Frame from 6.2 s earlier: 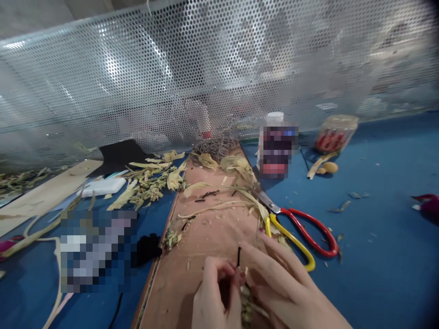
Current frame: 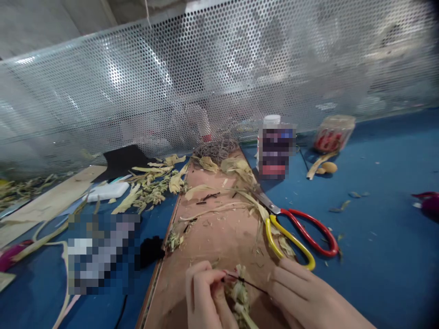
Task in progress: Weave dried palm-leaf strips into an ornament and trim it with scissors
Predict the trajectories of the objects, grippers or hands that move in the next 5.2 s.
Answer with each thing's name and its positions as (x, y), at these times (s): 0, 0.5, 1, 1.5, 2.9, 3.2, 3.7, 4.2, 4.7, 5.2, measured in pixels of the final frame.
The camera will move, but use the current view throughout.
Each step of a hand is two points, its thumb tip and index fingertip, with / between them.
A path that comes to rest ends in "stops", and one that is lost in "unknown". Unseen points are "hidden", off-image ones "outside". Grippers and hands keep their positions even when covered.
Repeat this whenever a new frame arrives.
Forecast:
woven palm-leaf ornament: (240, 300) (242, 304) (245, 307) (243, 305) (252, 276) (253, 249) (251, 244) (253, 248) (256, 241) (258, 243)
thin black cord: (247, 282) (250, 280) (252, 278) (239, 275) (245, 261) (249, 232) (249, 227) (249, 230) (251, 223) (254, 227)
left hand: (213, 278)/(223, 278) (217, 282)/(229, 282) (229, 276)/(226, 266) (234, 273)/(213, 237) (242, 262)/(243, 274) (247, 235)/(253, 225) (249, 235)/(259, 227) (252, 239)/(263, 229) (255, 250)/(264, 252) (262, 257)/(260, 249)
right hand: (277, 291)/(277, 314) (271, 301)/(274, 305) (242, 270)/(238, 278) (238, 263)/(239, 274) (250, 244)/(251, 255) (250, 218)/(248, 227) (253, 214)/(255, 224) (254, 216)/(254, 224) (259, 208)/(259, 217) (256, 213)/(255, 221)

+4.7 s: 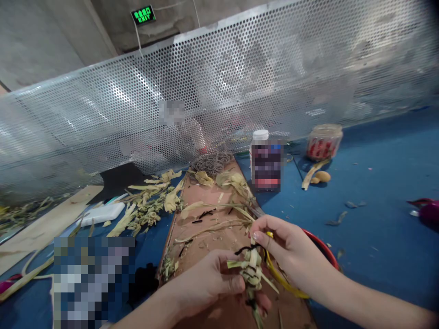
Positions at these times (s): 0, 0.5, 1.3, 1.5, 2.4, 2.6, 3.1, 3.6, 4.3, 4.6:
woven palm-leaf ornament: (252, 270) (254, 272) (256, 259) (254, 255) (245, 235) (241, 237) (240, 262) (244, 270) (244, 272) (243, 265)
thin black cord: (246, 249) (250, 253) (249, 241) (248, 237) (259, 222) hidden hidden hidden hidden hidden
left hand: (249, 284)/(261, 281) (257, 291)/(258, 277) (254, 278)/(258, 285) (250, 268)/(250, 275) (237, 250)/(242, 258) (237, 248)/(239, 259) (240, 258)/(236, 266) (244, 262)/(240, 269) (241, 264)/(234, 267) (243, 262)/(235, 266)
right hand: (253, 231)/(255, 240) (251, 236)/(251, 245) (258, 223)/(257, 233) (258, 222)/(258, 231) (265, 205)/(255, 208) (255, 224)/(244, 203) (245, 266)/(240, 265) (244, 274)/(251, 268) (246, 272)/(252, 268) (245, 279)/(249, 274)

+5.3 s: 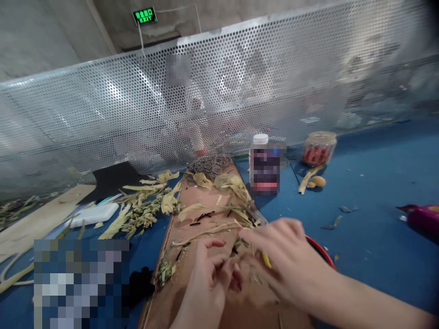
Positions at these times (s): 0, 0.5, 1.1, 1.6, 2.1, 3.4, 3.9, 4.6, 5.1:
woven palm-leaf ornament: (241, 249) (242, 240) (245, 265) (251, 275) (253, 279) (249, 270) (255, 270) (249, 261) (253, 277)
thin black cord: hidden hidden (243, 246) (250, 254) (249, 260) (246, 255) (246, 256) (243, 246) (249, 258)
left hand: (235, 256)/(228, 250) (235, 255)/(229, 248) (237, 253)/(241, 244) (245, 260)/(249, 260) (239, 258)/(242, 265) (236, 254)/(235, 262) (236, 247)/(236, 255) (230, 249)/(225, 261) (233, 261)/(226, 269)
right hand: (256, 251)/(243, 239) (261, 223)/(252, 213) (255, 240)/(256, 250) (255, 249)/(254, 256) (251, 255)/(246, 256) (267, 250)/(255, 261) (256, 254)/(248, 262) (252, 239)/(251, 244) (252, 250)/(250, 249)

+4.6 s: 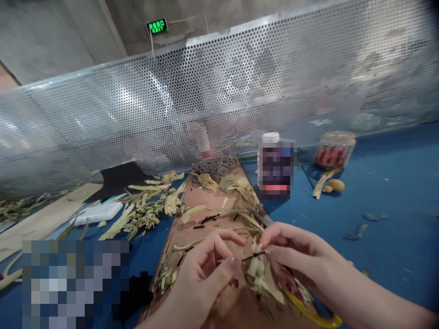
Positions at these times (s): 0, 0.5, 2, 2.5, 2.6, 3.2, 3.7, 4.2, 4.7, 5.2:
woven palm-leaf ornament: (259, 274) (265, 295) (259, 293) (260, 287) (263, 289) (268, 299) (271, 299) (264, 294) (257, 298) (253, 297)
thin black cord: (252, 256) (259, 271) (262, 272) (256, 267) (255, 268) (250, 273) (254, 270) (254, 260) (251, 260) (249, 251)
left hand: (237, 258)/(231, 273) (240, 273)/(233, 282) (244, 262)/(240, 255) (243, 260)/(246, 258) (244, 259)/(247, 258) (254, 278)/(258, 271) (254, 269)/(259, 270) (256, 271)/(256, 256) (250, 269)/(250, 258) (246, 267)/(257, 262)
right hand: (263, 249)/(261, 253) (263, 261)/(261, 260) (262, 270)/(251, 277) (257, 270)/(247, 275) (256, 271)/(243, 275) (258, 278)/(256, 275) (259, 273)/(261, 278) (254, 264)/(260, 271) (252, 265)/(256, 273) (252, 261)/(256, 269)

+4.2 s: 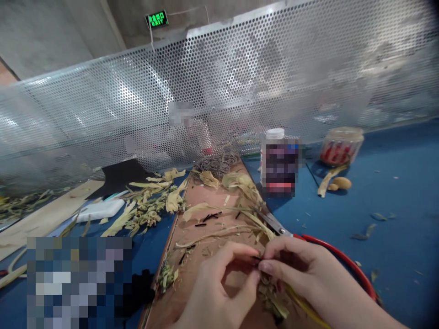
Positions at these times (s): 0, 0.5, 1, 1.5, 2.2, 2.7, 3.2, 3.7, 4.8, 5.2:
woven palm-leaf ornament: (269, 294) (262, 298) (257, 297) (246, 299) (247, 295) (251, 294) (251, 289) (253, 288) (254, 300) (255, 294)
thin black cord: (258, 260) (255, 259) (253, 250) (255, 256) (253, 255) (256, 256) (254, 252) stops
left hand: (261, 271)/(261, 256) (254, 268)/(254, 257) (250, 266)/(262, 261) (247, 263)/(259, 258) (244, 260)/(252, 242) (247, 258)/(246, 229) (245, 260)/(248, 234) (244, 257)/(243, 225) (247, 269)/(249, 253) (248, 264)/(257, 253)
right hand: (258, 263)/(264, 270) (256, 265)/(261, 272) (257, 260)/(260, 268) (256, 259)/(258, 265) (257, 257)/(258, 263) (262, 263)/(262, 263) (263, 257)/(261, 260) (260, 256)/(258, 261) (260, 258)/(259, 264) (256, 258)/(261, 266)

